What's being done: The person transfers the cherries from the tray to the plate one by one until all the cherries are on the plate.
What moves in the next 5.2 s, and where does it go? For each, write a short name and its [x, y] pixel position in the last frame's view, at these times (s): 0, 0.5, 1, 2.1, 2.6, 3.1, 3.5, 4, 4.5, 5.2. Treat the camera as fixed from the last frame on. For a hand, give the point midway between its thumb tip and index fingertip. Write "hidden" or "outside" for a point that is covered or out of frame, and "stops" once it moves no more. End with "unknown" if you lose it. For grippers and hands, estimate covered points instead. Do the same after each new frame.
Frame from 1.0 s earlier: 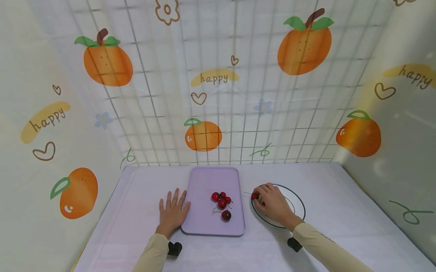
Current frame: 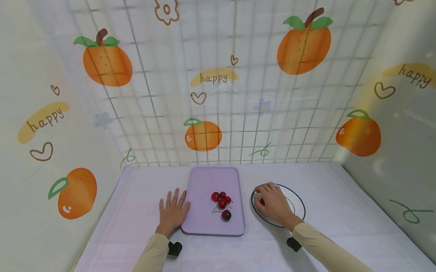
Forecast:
dark red cherry: [226, 215] [226, 215] [226, 215] [226, 213] [227, 212] [229, 209] [231, 207] [236, 203] [243, 200] [250, 200]
right hand: [267, 191] [259, 192] [248, 198] [239, 210] [240, 209] [242, 207] [245, 205] [249, 200] [255, 198] [261, 197]

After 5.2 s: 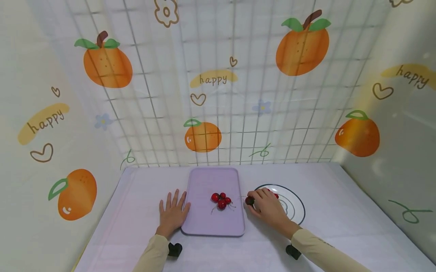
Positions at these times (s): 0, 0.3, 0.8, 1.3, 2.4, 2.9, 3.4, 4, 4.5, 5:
right hand: [261, 197] [262, 196] [265, 195] [269, 196] [255, 194] [247, 200] [246, 204] [246, 205] [247, 204] [250, 199]

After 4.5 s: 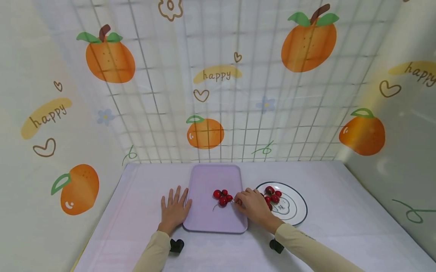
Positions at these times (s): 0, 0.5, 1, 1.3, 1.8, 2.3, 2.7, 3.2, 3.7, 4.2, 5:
small red cherry: [229, 198] [235, 202] [241, 202] [246, 201] [250, 200] [252, 199] [258, 199] [262, 201] hidden hidden hidden
right hand: [249, 201] [252, 197] [258, 194] [262, 192] [269, 193] [273, 192] [277, 192] [280, 190] [266, 185] [248, 193] [238, 198]

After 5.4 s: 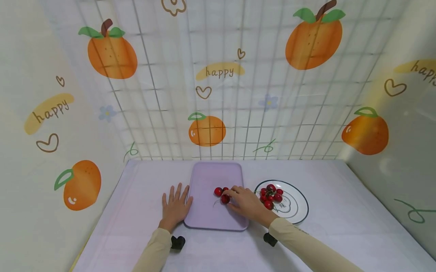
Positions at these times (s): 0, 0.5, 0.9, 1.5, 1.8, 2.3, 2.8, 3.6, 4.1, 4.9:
large red cherry: [225, 199] [227, 198] [234, 196] [246, 193] [253, 193] [258, 194] [261, 195] hidden hidden hidden
right hand: [239, 198] [240, 197] [246, 195] [257, 191] [263, 190] [269, 191] [273, 192] [262, 187] [250, 192] [246, 194]

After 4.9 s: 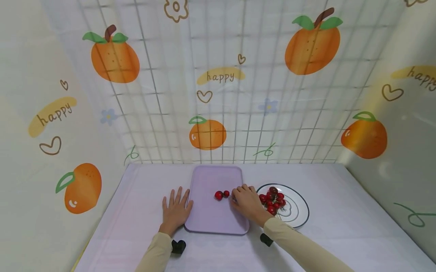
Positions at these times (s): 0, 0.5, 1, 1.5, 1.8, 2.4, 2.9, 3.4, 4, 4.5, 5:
small dark red cherry: [226, 193] [226, 193] [226, 193] [226, 193] [226, 195] [229, 195] [238, 192] [248, 187] [259, 189] stops
right hand: [246, 198] [246, 197] [245, 196] [246, 194] [241, 191] [241, 194] [250, 191] [260, 186] [271, 186] stops

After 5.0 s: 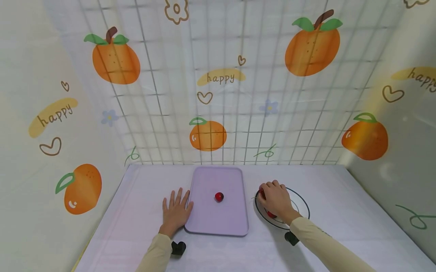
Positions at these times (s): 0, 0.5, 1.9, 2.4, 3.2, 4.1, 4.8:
large red cherry: [219, 197] [219, 197] [219, 197] [219, 197] [227, 197] [246, 194] [255, 194]
right hand: [273, 190] [267, 188] [233, 191] [233, 196] [240, 195] [256, 192] [265, 191]

